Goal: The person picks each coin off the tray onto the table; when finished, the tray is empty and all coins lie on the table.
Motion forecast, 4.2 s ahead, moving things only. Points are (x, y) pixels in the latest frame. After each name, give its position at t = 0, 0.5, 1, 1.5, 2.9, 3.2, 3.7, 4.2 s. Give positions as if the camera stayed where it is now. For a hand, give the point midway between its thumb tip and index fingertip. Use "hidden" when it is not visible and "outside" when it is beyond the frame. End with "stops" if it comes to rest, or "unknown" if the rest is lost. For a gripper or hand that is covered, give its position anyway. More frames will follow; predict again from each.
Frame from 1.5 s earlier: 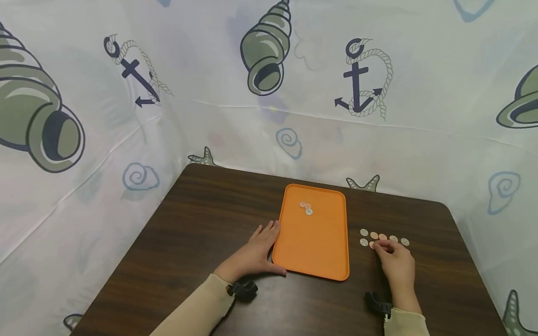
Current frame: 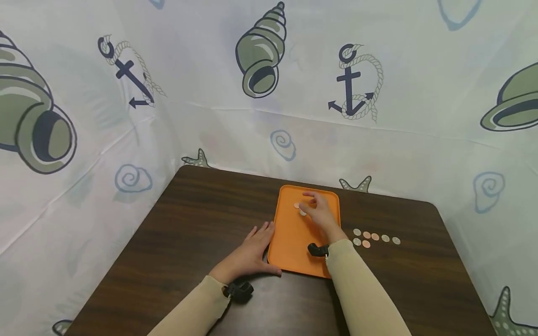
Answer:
copper coin: (297, 205) (297, 207) hidden hidden (377, 247) stops
right hand: (293, 198) (289, 207) (296, 204) (356, 236) (383, 247) (368, 240) (301, 209) (297, 215)

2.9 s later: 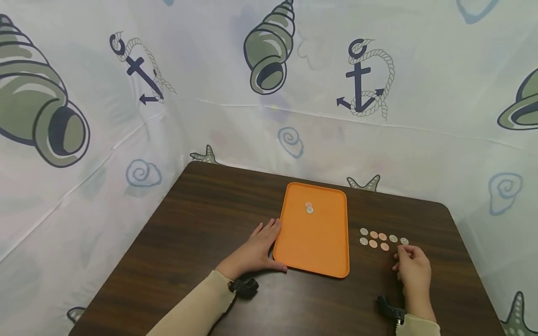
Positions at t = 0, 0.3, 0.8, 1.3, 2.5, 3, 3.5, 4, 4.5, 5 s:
silver coin: (309, 210) (309, 210) (309, 210) hidden (398, 250) stops
right hand: (391, 247) (375, 239) (308, 207) (303, 212) (393, 252) (394, 252) (393, 251) (394, 247) (368, 235) (306, 203)

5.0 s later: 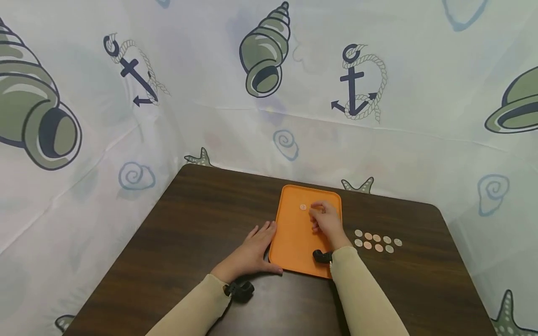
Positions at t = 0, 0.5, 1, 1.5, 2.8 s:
copper coin: (303, 207) (302, 209) (306, 215) (328, 211) (402, 252)
right hand: (302, 205) (294, 210) (299, 216) (320, 212) (398, 253)

